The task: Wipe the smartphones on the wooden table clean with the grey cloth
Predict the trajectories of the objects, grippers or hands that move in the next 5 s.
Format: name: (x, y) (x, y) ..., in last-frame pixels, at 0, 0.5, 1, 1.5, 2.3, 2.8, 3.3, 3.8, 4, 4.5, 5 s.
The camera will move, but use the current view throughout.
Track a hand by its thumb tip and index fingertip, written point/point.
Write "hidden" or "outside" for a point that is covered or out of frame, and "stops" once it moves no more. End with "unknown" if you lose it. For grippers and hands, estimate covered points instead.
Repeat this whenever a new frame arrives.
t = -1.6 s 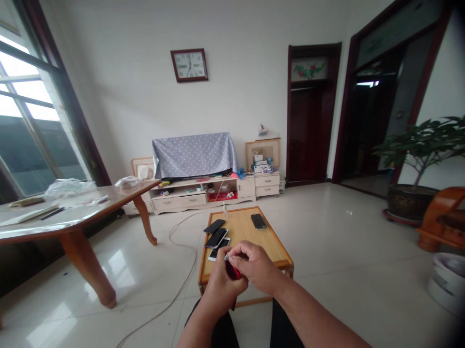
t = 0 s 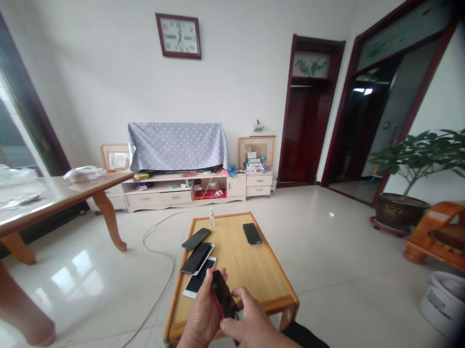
red-edged smartphone: (224, 298) (253, 233) (250, 228) (248, 229) (252, 233) stops
white smartphone: (199, 277) (199, 277) (199, 277) (199, 277) (199, 277) (199, 277) (207, 272) (208, 276) (214, 278) (227, 281) (228, 281)
small grey cloth: hidden (260, 256) (252, 242) (249, 244) (234, 271) (219, 285) (235, 279) (236, 277) (237, 276) (242, 270) (246, 264)
left hand: (211, 272)/(216, 267) (230, 286)/(224, 276) unknown
right hand: (229, 324)/(231, 298) (251, 243)/(257, 238) (246, 233)/(252, 227) (244, 235)/(250, 228) (235, 258)/(234, 258) (224, 278)/(222, 280) (234, 271)/(234, 276) (236, 271)/(236, 275) (237, 270)/(236, 275) (243, 265)/(240, 268) (247, 264)/(243, 263)

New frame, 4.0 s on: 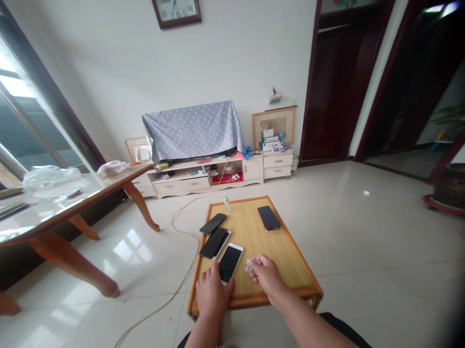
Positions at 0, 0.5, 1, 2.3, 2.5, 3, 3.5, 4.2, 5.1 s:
white smartphone: (229, 264) (241, 267) (243, 268) (242, 263) (245, 261) (242, 264) (242, 264) (246, 258) (233, 254)
small grey cloth: (250, 266) (255, 260) (260, 253) (245, 256) (238, 259) (248, 248) (245, 253) (256, 247) (248, 241)
left hand: (229, 279)/(219, 265) (238, 286)/(230, 267) (239, 289)/(224, 262) (232, 278)/(226, 258) (232, 278)/(226, 258) (235, 279)/(226, 257) (236, 279)/(228, 258) (240, 277)/(238, 266) (220, 259)/(223, 264)
right hand: (250, 260)/(250, 264) (256, 255)/(254, 257) (261, 253)/(258, 251) (238, 268)/(239, 257) (236, 270)/(233, 261) (242, 259)/(241, 252) (242, 257)/(241, 248) (259, 244)/(256, 243) (257, 238)/(257, 237)

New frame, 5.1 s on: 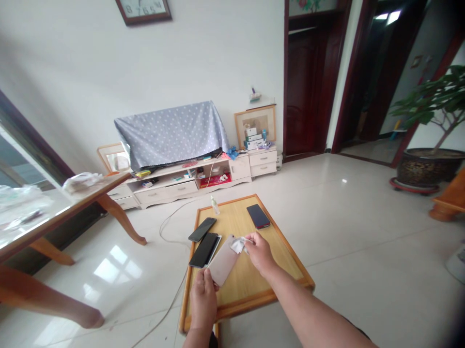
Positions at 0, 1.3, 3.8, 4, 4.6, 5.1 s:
white smartphone: (225, 260) (232, 259) (240, 269) (239, 270) stops
small grey cloth: (238, 246) (225, 255) (257, 246) (261, 244) (248, 259) (245, 257)
left hand: (210, 269)/(214, 274) (215, 268)/(220, 279) (238, 291)/(226, 272) (236, 291)/(225, 274) (230, 293)/(224, 269) (231, 290)/(220, 266)
right hand: (247, 241)/(247, 240) (232, 269)/(223, 254) (258, 244)/(256, 241) (261, 243)/(259, 239) (250, 257)/(247, 256) (253, 255)/(247, 244)

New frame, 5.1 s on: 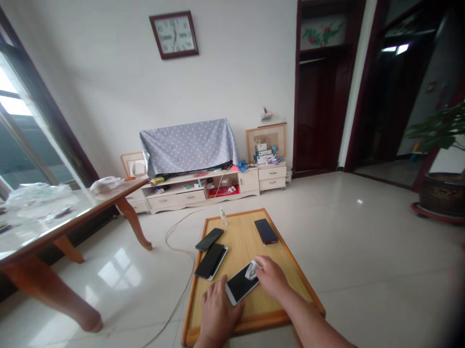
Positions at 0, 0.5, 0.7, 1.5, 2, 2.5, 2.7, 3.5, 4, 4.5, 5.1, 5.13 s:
small grey cloth: (252, 271) (248, 271) (232, 295) (230, 284) (234, 272) (249, 261) (234, 285) (239, 291) (242, 273) (250, 261) (254, 269) (255, 271)
right hand: (260, 269)/(254, 258) (247, 278)/(245, 267) (234, 297)/(231, 282) (234, 288)/(230, 280) (235, 281)/(231, 274) (246, 274)/(244, 264) (240, 290)/(235, 280) (245, 298)/(239, 288) (245, 285)/(240, 277) (248, 274)/(245, 266) (256, 279)/(252, 270) (257, 282)/(253, 272)

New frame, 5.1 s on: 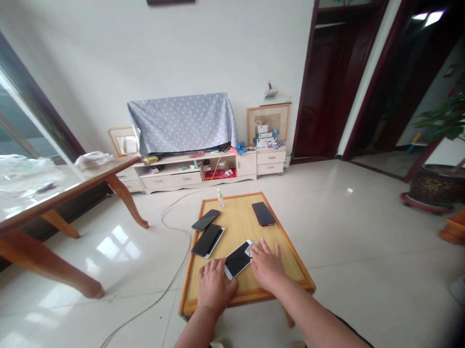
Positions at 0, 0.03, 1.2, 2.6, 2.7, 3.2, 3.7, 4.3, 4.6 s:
small grey cloth: (251, 249) (251, 251) (232, 259) (238, 256) (241, 256) (225, 263) (226, 272) (248, 255) (249, 256)
right hand: (253, 259)/(248, 250) (254, 261)/(249, 252) (234, 259)/(231, 250) (249, 254)/(246, 255) (251, 252)/(246, 252) (226, 268)/(224, 266) (231, 263)/(231, 264) (252, 250)/(252, 248) (252, 251)/(249, 253)

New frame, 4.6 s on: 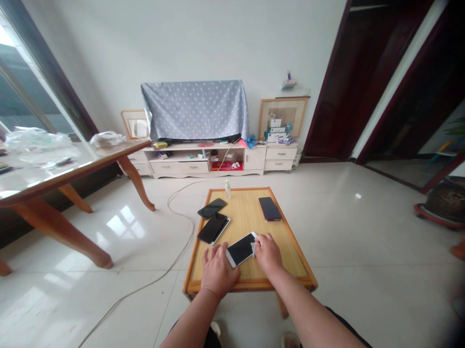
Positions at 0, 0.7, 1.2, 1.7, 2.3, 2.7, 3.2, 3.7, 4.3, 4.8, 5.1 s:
small grey cloth: (254, 247) (235, 253) (230, 249) (237, 251) (240, 255) (246, 252) (248, 245) (253, 237) (266, 232) (249, 239) (233, 251)
left hand: (233, 267)/(229, 245) (234, 264)/(227, 244) (229, 262)/(226, 243) (234, 263)/(228, 244) (233, 265)/(228, 246) (235, 264)/(230, 247) (235, 264)/(231, 247) (235, 265)/(231, 247) (234, 265)/(231, 247) (236, 262)/(233, 249) (233, 258)/(234, 256)
right hand: (258, 243)/(255, 244) (243, 256)/(237, 248) (230, 258)/(225, 249) (241, 253)/(238, 247) (244, 254)/(242, 259) (251, 252)/(249, 256) (251, 246)/(250, 248) (254, 239)/(253, 243) (270, 231)/(269, 235) (255, 240)/(251, 240) (238, 253)/(235, 255)

